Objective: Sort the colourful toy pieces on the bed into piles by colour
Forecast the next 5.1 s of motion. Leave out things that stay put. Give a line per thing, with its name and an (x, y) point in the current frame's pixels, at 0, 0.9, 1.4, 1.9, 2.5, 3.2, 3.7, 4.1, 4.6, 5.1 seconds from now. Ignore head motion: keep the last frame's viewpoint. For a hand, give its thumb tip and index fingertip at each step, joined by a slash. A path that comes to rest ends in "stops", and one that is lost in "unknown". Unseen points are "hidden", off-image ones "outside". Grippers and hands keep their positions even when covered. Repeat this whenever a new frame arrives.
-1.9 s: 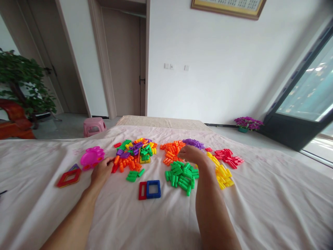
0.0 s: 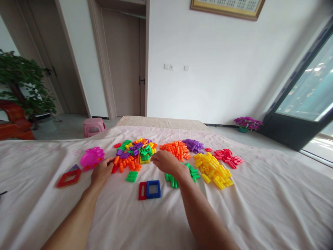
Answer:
green three-tube block: (132, 177) (152, 163) hidden hidden hidden hidden hidden hidden hidden hidden
orange block: (138, 167) (138, 167) (138, 167) (137, 167) (149, 154) (163, 147) hidden hidden hidden hidden
orange block: hidden hidden hidden hidden (132, 167) (132, 167) (132, 167) (131, 168) (148, 152) (165, 147)

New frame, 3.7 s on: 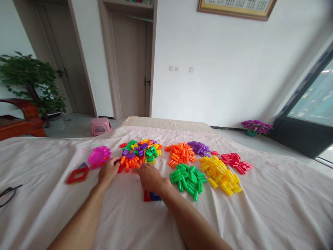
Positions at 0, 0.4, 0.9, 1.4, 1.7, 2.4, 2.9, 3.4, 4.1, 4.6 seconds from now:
orange block: (137, 166) (136, 169) (153, 153) (170, 148) hidden hidden hidden hidden hidden hidden
orange block: hidden hidden hidden hidden hidden (141, 161) (142, 161) (160, 147) hidden hidden
left hand: (118, 162)/(121, 158) (118, 163)/(121, 158) (119, 162)/(121, 159) (118, 162)/(121, 159) (123, 163)/(127, 157) (131, 168)/(139, 161) (133, 168)/(140, 164) (132, 165)/(137, 163) (119, 163)/(125, 161) (119, 163)/(125, 161)
right hand: (143, 178)/(135, 173) (143, 176)/(135, 174) (157, 159)/(151, 158) (175, 151)/(171, 146) (154, 161)/(149, 157) (147, 165)/(143, 160) (148, 166)/(142, 160) (162, 153)/(160, 147) (162, 155)/(157, 151) (145, 173)/(140, 166)

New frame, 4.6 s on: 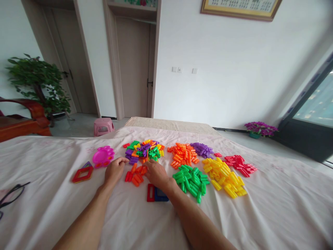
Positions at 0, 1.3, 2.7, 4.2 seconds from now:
left hand: (123, 163)/(128, 161) (123, 163)/(128, 161) (123, 163)/(128, 161) (137, 166)/(137, 165)
right hand: (148, 173)/(143, 166) (158, 161)/(153, 160) (141, 182)/(138, 182) (143, 176)/(139, 165)

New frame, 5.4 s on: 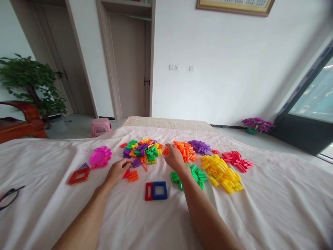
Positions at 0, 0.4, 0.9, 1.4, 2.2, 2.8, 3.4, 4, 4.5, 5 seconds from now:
purple block: (136, 163) (136, 163) (136, 163) (136, 163) (136, 163) (140, 167) (174, 141) (203, 142) hidden hidden
orange three-tube block: (133, 176) (133, 176) (133, 177) (141, 169) hidden hidden hidden hidden hidden hidden
left hand: (131, 164)/(134, 163) (131, 163)/(133, 162) (128, 162)/(130, 161) (131, 165)/(133, 164) (135, 166)/(135, 158) (139, 168)/(140, 163) (134, 160)/(135, 161) (134, 163)/(135, 163) (126, 158)/(127, 158) (126, 159)/(129, 159)
right hand: (169, 155)/(166, 145) (164, 155)/(160, 150) (134, 182)/(131, 173) (143, 172)/(142, 165) (158, 158)/(155, 156) (143, 173)/(142, 166) (174, 145)/(174, 148) (202, 144)/(202, 142) (160, 158)/(156, 157) (151, 164)/(149, 155)

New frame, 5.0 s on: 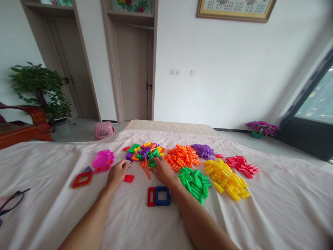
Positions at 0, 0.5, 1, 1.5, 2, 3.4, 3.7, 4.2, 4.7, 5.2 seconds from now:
blue square frame tile: (162, 196) (162, 196) (162, 196) (162, 196) (162, 196) (114, 183) (111, 183) (107, 183) stops
red rectangular frame tile: (151, 197) (151, 197) (151, 197) (151, 197) (151, 197) (98, 196) (97, 194) (96, 192) stops
yellow square frame tile: (151, 165) (151, 166) (143, 164) (120, 165) stops
small red block: (129, 178) (129, 178) (129, 178) (129, 178) (129, 178) (129, 178) (130, 175) (143, 167) (165, 149) (217, 152)
thin orange V-shaped piece: (146, 170) (146, 170) (146, 170) (146, 170) hidden (139, 170) (138, 172) (140, 173) stops
left hand: (128, 163)/(131, 163) (132, 164)/(135, 163) (142, 166)/(143, 163) (118, 158)/(118, 159) (151, 176)/(150, 173) (110, 193)/(121, 170) (125, 183)/(132, 173) (143, 168)/(146, 167) (138, 169)/(140, 165) (136, 171)/(138, 168)
right hand: (154, 168)/(152, 159) (149, 170)/(154, 158) (146, 166)/(149, 159) (151, 167)/(148, 168) (155, 161)/(153, 159) (144, 177)/(142, 178) (142, 175)/(144, 182) (145, 172)/(141, 165) (169, 152)/(169, 151) (218, 153)/(220, 154)

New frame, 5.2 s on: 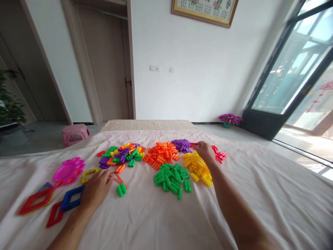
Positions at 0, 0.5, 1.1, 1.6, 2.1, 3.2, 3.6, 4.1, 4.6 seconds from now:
green two-tube block: (122, 190) (122, 190) (122, 190) (120, 189) (122, 189) (122, 189) (123, 218) hidden hidden
green two-tube block: (132, 163) (132, 163) (129, 167) (135, 167) (148, 169) stops
left hand: (112, 176)/(115, 173) (111, 175)/(115, 172) (110, 174)/(115, 170) (125, 187)/(123, 182) (111, 173)/(112, 178) (112, 173)/(113, 177) (111, 173)/(113, 176) (111, 172)/(113, 175) (113, 174)/(117, 167)
right hand: (194, 146)/(196, 146) (175, 147)/(172, 145) (127, 171)/(129, 167) (141, 169)/(136, 164) (162, 161)/(157, 157) (130, 185)/(125, 183) (117, 229)/(114, 214) (146, 179)/(142, 177) (127, 175)/(121, 167)

